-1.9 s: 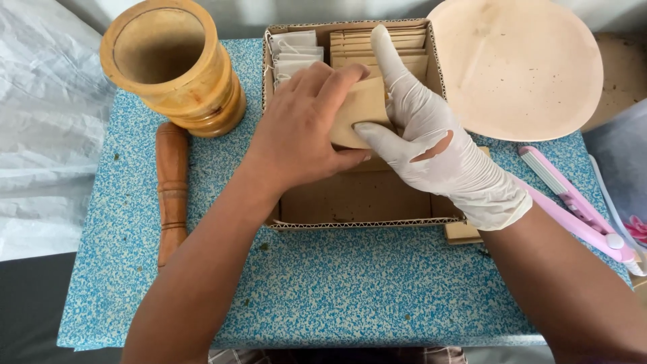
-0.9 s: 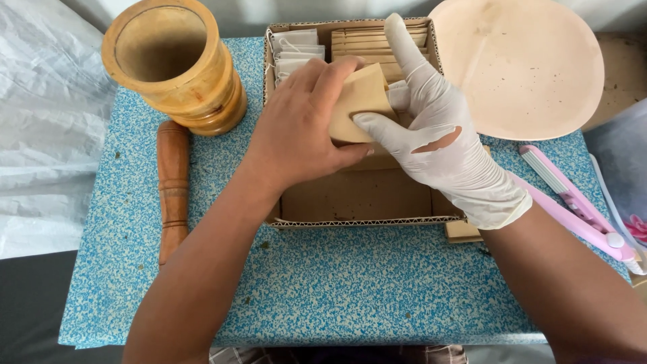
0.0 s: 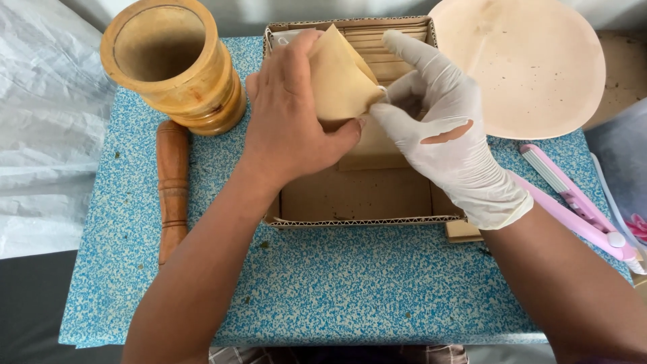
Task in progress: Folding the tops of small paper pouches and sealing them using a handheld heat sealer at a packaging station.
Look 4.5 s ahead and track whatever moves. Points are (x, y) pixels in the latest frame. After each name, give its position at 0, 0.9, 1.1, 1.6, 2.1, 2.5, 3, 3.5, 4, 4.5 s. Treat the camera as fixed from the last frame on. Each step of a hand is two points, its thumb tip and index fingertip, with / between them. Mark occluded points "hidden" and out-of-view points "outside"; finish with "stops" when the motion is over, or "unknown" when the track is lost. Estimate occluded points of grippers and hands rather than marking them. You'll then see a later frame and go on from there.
brown paper pouch: (341, 81) (349, 94) (346, 93) (347, 89) (344, 99) (365, 79) (369, 82) (375, 76) (376, 74) (359, 84)
white tea bag with string: (382, 91) (373, 69) (372, 77) (370, 75) (372, 96) (421, 72) hidden hidden hidden (399, 74)
left hand: (359, 125)/(317, 38) (365, 141)/(342, 55) (364, 141)/(336, 54) (363, 135)/(336, 48) (363, 131)/(353, 74) (352, 120)/(336, 51) (356, 124)/(336, 61) (356, 125)/(337, 59) (357, 122)/(327, 70) (359, 135)/(337, 45)
right hand: (380, 107)/(390, 36) (381, 108)/(409, 15) (375, 110)/(412, 15) (380, 103)/(427, 9) (362, 114)/(410, 3) (365, 106)/outside (370, 95)/outside (369, 95)/outside (376, 91)/outside (366, 109)/(418, 7)

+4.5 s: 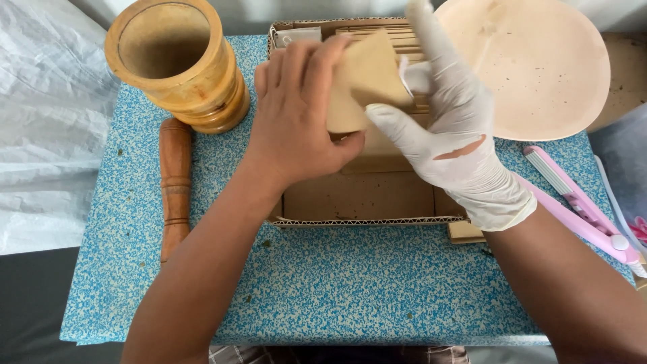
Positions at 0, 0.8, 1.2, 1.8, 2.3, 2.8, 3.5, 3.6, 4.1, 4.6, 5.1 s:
brown paper pouch: (364, 83) (357, 84) (358, 88) (358, 87) (357, 85) (352, 85) (342, 85) (343, 85) (353, 108) (359, 128) (355, 117)
white tea bag with string: (404, 73) (393, 62) hidden hidden hidden hidden hidden hidden hidden hidden hidden
left hand: (363, 134)/(343, 44) (372, 139)/(339, 49) (372, 144)/(345, 50) (373, 142)/(343, 51) (375, 141)/(343, 50) (373, 135)/(335, 50) (369, 131)/(326, 49) (368, 123)/(323, 43) (368, 124)/(353, 54) (363, 127)/(345, 108) (363, 117)/(354, 90)
right hand: (371, 108)/(425, 6) (403, 83)/(452, 8) (385, 100)/(418, 20) (386, 99)/(424, 20) (383, 101)/(423, 23) (377, 112)/(415, 26) (368, 114)/(390, 44) (369, 104)/(400, 37) (389, 90)/(378, 80) (382, 96)/(372, 97) (383, 93)/(386, 93)

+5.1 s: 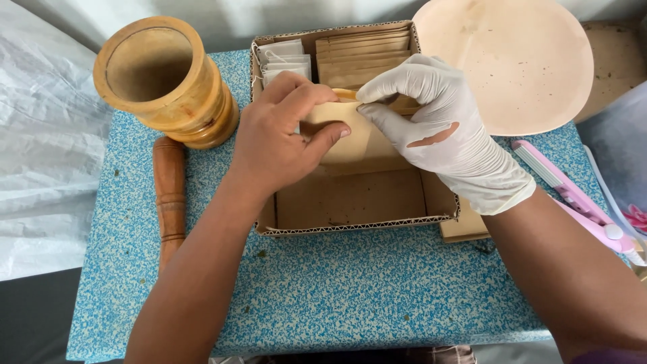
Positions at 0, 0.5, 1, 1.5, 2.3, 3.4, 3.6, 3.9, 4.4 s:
pink handheld heat sealer: (570, 199) (570, 199) (570, 199) (570, 199) (570, 199) (570, 199) (570, 199) (570, 199) (601, 187)
left hand: (346, 126)/(335, 100) (344, 124)/(325, 124) (345, 142)/(327, 90) (330, 143)/(330, 90) (327, 150)/(317, 83) (379, 196)/(337, 64) (400, 200)/(377, 71) (499, 237)/(513, 103) (515, 236)/(567, 152)
right hand: (363, 102)/(365, 101) (357, 108)/(353, 82) (364, 116)/(359, 74) (368, 116)/(356, 71) (356, 130)/(356, 66) (358, 162)/(351, 76) (382, 144)/(382, 68) (514, 118)/(525, 53) (552, 195)/(556, 165)

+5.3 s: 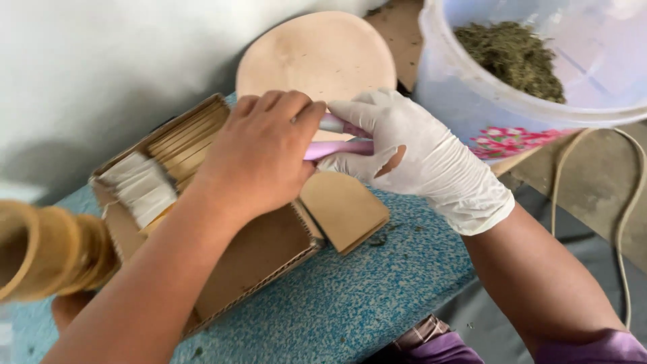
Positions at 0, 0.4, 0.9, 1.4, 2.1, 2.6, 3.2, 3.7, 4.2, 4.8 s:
brown paper pouch: (157, 222) (157, 222) (198, 227) (196, 227) (176, 240) (178, 234) (182, 233) (176, 239) (179, 246) (161, 247)
pink handheld heat sealer: (344, 138) (196, 158) (179, 197) (169, 207) (128, 210) (143, 204) (147, 208) (142, 216) stops
left hand: (309, 163)/(318, 113) (186, 222)/(120, 138) (177, 230)/(173, 233) (175, 229)/(173, 229) (171, 222)/(165, 223) (181, 215)/(167, 197) (173, 213)/(157, 194) (190, 213)/(154, 221) (186, 215)/(129, 195) (163, 225)/(125, 201)
right hand: (323, 162)/(345, 139) (224, 175)/(190, 126) (219, 195)/(182, 163) (198, 202)/(180, 180) (162, 188)/(168, 194) (172, 185)/(203, 188) (173, 190)/(206, 191) (169, 195)/(204, 198) (165, 200)/(203, 200) (168, 197)/(181, 192)

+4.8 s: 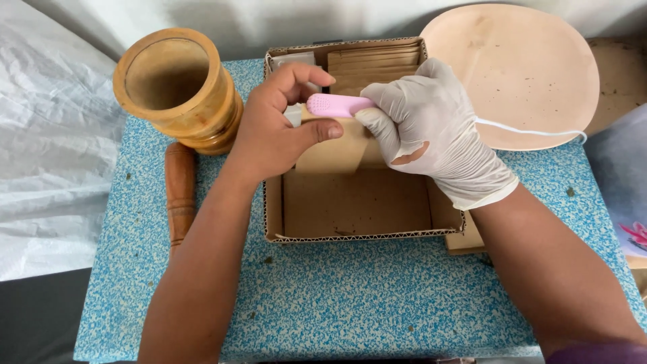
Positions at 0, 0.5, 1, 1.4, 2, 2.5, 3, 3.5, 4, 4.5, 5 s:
brown paper pouch: (332, 148) (333, 150) (333, 148) (332, 150) (335, 153) (339, 154) (361, 158) (353, 160) (343, 154) (360, 149) (355, 144)
pink handheld heat sealer: (354, 106) (353, 102) (354, 110) (354, 110) (356, 113) (355, 117) (356, 120) (354, 127) (358, 123) (377, 121) (382, 102)
left hand: (341, 128)/(328, 86) (347, 133)/(330, 77) (351, 133)/(328, 71) (350, 135)/(331, 75) (354, 136)/(342, 104) (355, 138)/(339, 115) (375, 130)/(320, 117) (361, 146)/(333, 126) (358, 154)/(351, 118) (354, 156)/(351, 95) (350, 148)/(338, 90)
right hand: (365, 104)/(372, 107) (365, 104)/(366, 80) (352, 121)/(358, 83) (354, 119)/(364, 100) (359, 116)/(390, 124) (361, 119)/(391, 126) (359, 124)/(381, 131) (356, 129)/(385, 134) (363, 123)/(392, 132) (381, 131)/(404, 123) (379, 130)/(413, 111)

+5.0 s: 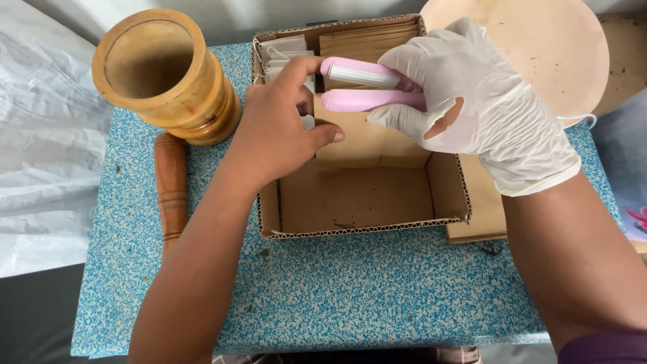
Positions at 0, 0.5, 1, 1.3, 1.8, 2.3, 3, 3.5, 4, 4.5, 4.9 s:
brown paper pouch: (350, 133) (346, 134) (374, 126) (374, 126) (374, 126) (374, 126) (359, 135) (349, 141) (356, 125) (382, 151) (379, 148)
pink handheld heat sealer: (376, 87) (379, 83) (497, 82) outside (637, 162) (592, 171) (603, 190) (616, 215) stops
left hand: (344, 137)/(330, 76) (340, 155)/(321, 68) (421, 80)/(438, 26) (547, 88)/(567, 54) (566, 145)/(579, 127) (554, 163)/(554, 147) (451, 100)/(470, 72) (316, 151)/(298, 80) (328, 143)/(327, 115) (359, 132)/(376, 102) (348, 155)/(355, 105)
right hand: (374, 117)/(410, 97) (373, 114)/(403, 85) (437, 107)/(462, 77) (556, 129)/(603, 128) (549, 160)/(597, 177) (532, 195)/(581, 185) (492, 122)/(513, 75) (358, 129)/(347, 75) (370, 108)/(374, 70) (411, 139)/(395, 99) (412, 136)/(418, 112)

